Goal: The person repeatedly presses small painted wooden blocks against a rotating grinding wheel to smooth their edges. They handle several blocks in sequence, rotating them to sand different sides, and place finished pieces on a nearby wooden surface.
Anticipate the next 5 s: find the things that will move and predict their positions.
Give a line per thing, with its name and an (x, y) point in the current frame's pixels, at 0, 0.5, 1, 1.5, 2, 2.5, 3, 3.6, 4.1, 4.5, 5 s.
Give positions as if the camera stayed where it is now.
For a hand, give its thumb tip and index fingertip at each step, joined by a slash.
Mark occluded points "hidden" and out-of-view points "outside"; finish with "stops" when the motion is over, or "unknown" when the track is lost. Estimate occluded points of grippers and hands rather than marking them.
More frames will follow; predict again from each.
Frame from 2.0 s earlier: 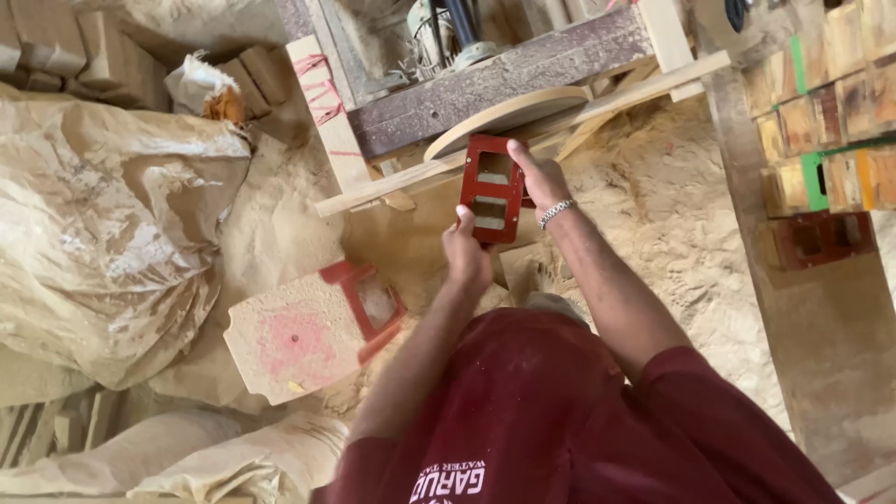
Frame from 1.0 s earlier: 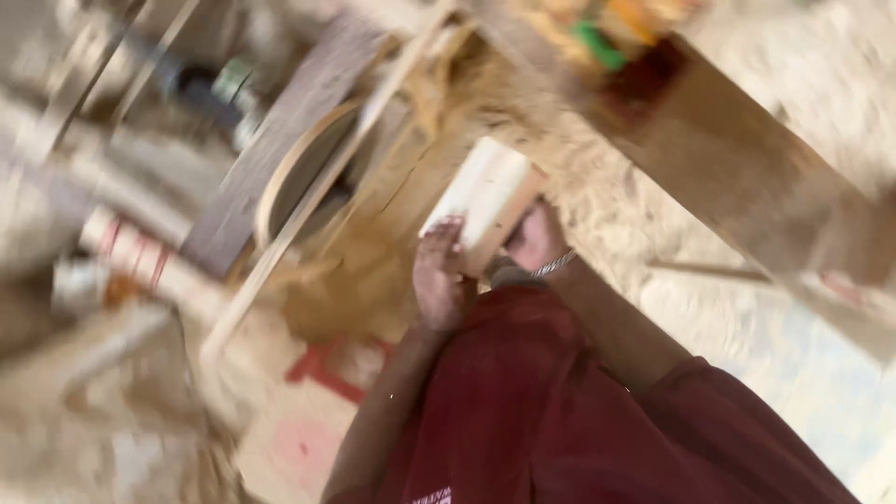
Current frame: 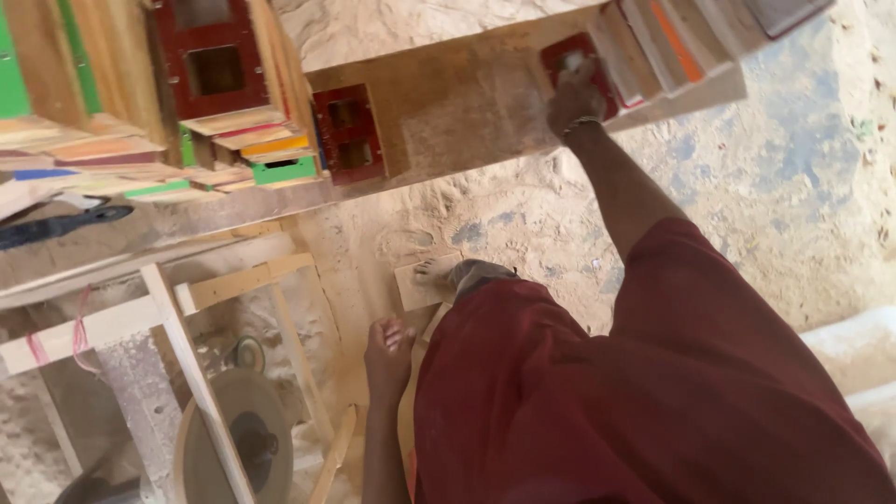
red-faced wooden block with two square holes: (578, 76) (424, 196) stops
red-faced wooden block with two square holes: (349, 133) (349, 133) (339, 268) outside outside outside (191, 456) (210, 473) (215, 503) outside (246, 487)
left hand: (410, 332)/(394, 322) (396, 357)/(385, 353) (348, 371)/(345, 357) outside outside outside (207, 495)/(225, 472) (233, 490)/(209, 501) outside outside outside/(260, 487)
right hand: (548, 96)/(562, 73) (415, 177)/(415, 134) (341, 311)/(350, 301) outside/(217, 479) outside outside (159, 426)/(192, 413) (155, 490)/(155, 458) outside/(211, 485) outside/(268, 495) (217, 485)/(259, 453)

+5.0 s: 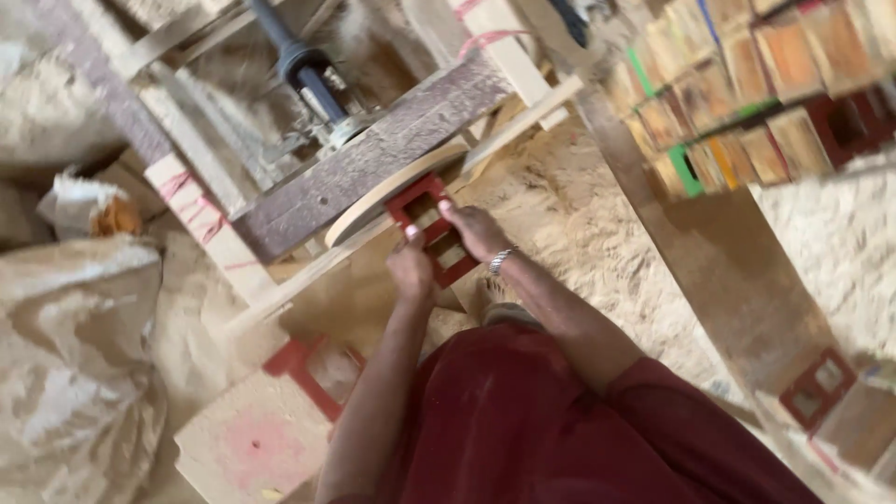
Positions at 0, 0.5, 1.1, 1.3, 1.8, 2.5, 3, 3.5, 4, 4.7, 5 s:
red-faced wooden block with two square holes: (434, 230) (495, 183) (432, 217) (418, 189) (416, 192) (502, 157) (532, 206) (463, 236) (452, 225) (522, 191) (529, 165)
left hand: (414, 234)/(422, 236) (479, 178)/(482, 189) (388, 232)/(400, 223) (374, 205)/(389, 199) (372, 209)/(399, 206) (472, 174)/(468, 189) (487, 232)/(447, 211) (442, 232)/(452, 231) (433, 223)/(442, 228) (505, 181)/(485, 191) (514, 161)/(505, 173)
right hand: (443, 206)/(458, 237) (517, 159)/(506, 184) (484, 196)/(468, 207) (457, 174)/(452, 200) (457, 174)/(458, 208) (549, 140)/(540, 147) (556, 200)/(571, 187) (482, 217)/(464, 221) (469, 201)/(463, 222) (543, 167)/(531, 175) (551, 143)/(541, 153)

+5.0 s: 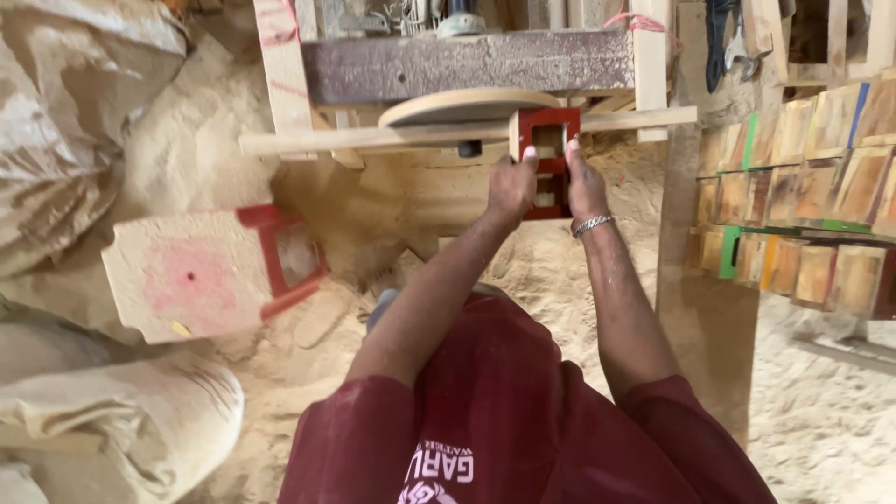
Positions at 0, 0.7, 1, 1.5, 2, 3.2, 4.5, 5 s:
red-faced wooden block with two square holes: (547, 162) (479, 179) (475, 162) (464, 189) (460, 191) (465, 184) (432, 189) (469, 185)
left hand: (533, 155)/(520, 167) (427, 173)/(443, 163) (428, 162)/(448, 155) (429, 152)/(443, 153) (423, 159)/(436, 162) (429, 198)/(452, 201) (397, 183)/(411, 178) (425, 179)/(427, 181)
right hand: (575, 144)/(561, 152) (528, 172)/(499, 183) (517, 144)/(498, 161) (500, 199)/(464, 204) (501, 196)/(469, 215) (490, 137)/(503, 174) (479, 174)/(470, 185) (504, 164)/(493, 170)

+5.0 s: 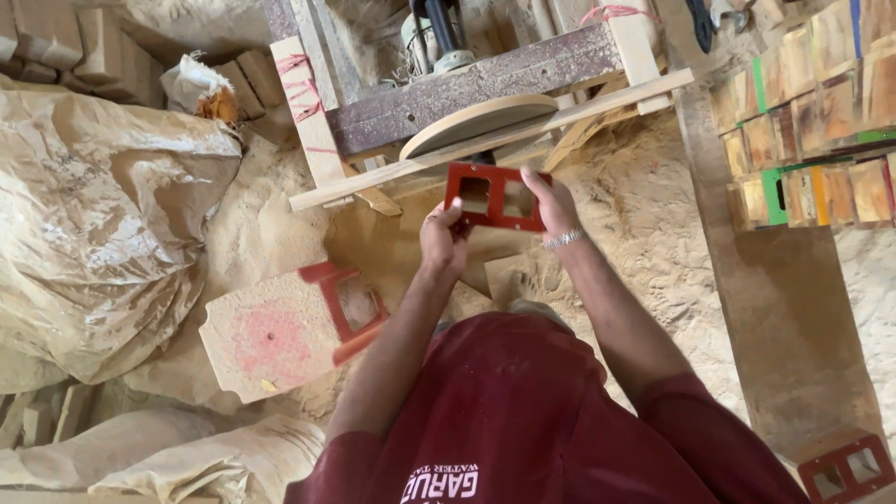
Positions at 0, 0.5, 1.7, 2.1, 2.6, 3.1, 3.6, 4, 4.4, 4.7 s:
red-faced wooden block with two square holes: (497, 197) (489, 172) (478, 203) (474, 230) (489, 188) (462, 181) (479, 182) (539, 197) (724, 314) (808, 454)
left hand: (456, 199)/(457, 201) (448, 183)/(467, 173) (445, 172)/(460, 168) (461, 230)/(455, 223) (455, 210)/(478, 205) (421, 185)/(435, 187) (445, 198)/(457, 196) (516, 224)/(493, 196) (638, 326)/(652, 320) (619, 389)/(649, 359)
right hand: (527, 172)/(517, 180) (513, 145)/(509, 155) (505, 202)/(490, 216) (502, 197)/(486, 200) (502, 148)/(511, 172) (499, 163)/(493, 186) (501, 144)/(510, 173) (564, 175)/(540, 166) (681, 321)/(662, 295) (740, 426)/(754, 435)

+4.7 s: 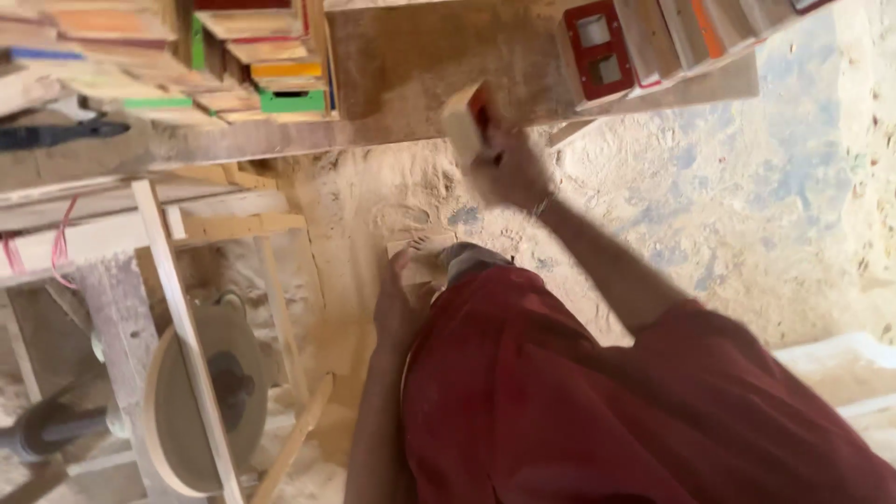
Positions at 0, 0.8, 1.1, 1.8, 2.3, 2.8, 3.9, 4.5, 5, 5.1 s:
red-faced wooden block with two square holes: (473, 129) (401, 202) stops
red-faced wooden block with two square holes: hidden outside outside (326, 312) (318, 395) outside (207, 421) (133, 347) (247, 436) (244, 438)
left hand: (431, 287)/(399, 254) (384, 346)/(370, 349) (373, 355)/(362, 356) (325, 368)/(340, 334) (316, 465)/(298, 443) outside (196, 503)/(213, 484) (137, 407)/(161, 389) outside/(198, 486) outside/(205, 486)
right hand: (470, 154)/(480, 136) (491, 2)/outside (278, 55)/outside (330, 373)/(326, 363) (288, 385)/(305, 376) outside (163, 408)/(208, 395) (54, 370)/(108, 361) (164, 495)/(164, 469) (193, 488)/(209, 459)

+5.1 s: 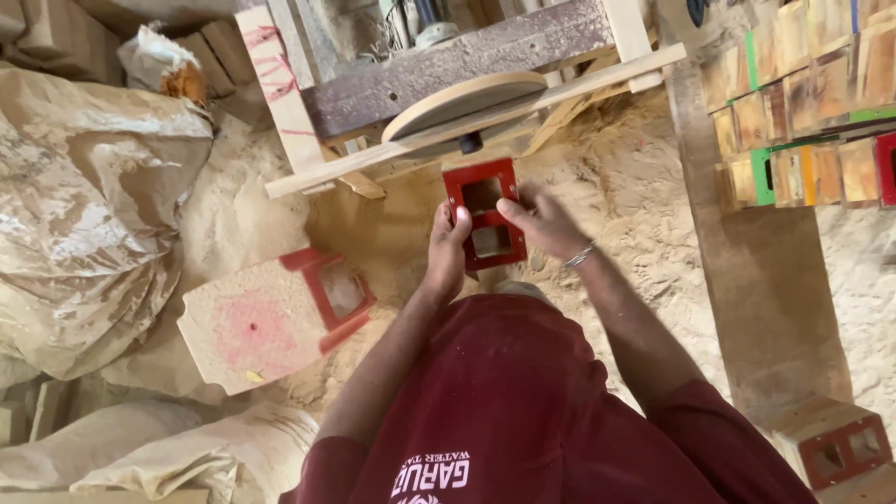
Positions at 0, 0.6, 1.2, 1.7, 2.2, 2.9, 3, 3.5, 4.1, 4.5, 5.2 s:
red-faced wooden block with two square holes: (484, 214) (444, 177) (531, 175) (578, 145) (525, 223) (434, 157) (428, 157) (458, 162) (538, 129) (589, 137) (475, 182)
left hand: (464, 207)/(472, 197) (424, 170)/(436, 174) (513, 167)/(516, 177) (567, 138)/(560, 147) (497, 224)/(485, 200) (395, 171)/(417, 171) (390, 173)/(414, 179) (422, 183)/(429, 191) (504, 143)/(489, 166) (551, 161)/(555, 152) (453, 177)/(462, 169)
right hand: (497, 204)/(498, 202) (462, 155)/(471, 187) (557, 155)/(543, 173) (606, 131)/(586, 145) (541, 208)/(544, 176) (477, 138)/(472, 170) (472, 142)/(468, 174) (505, 151)/(503, 154) (590, 114)/(571, 138) (645, 119)/(630, 130) (491, 167)/(472, 168)

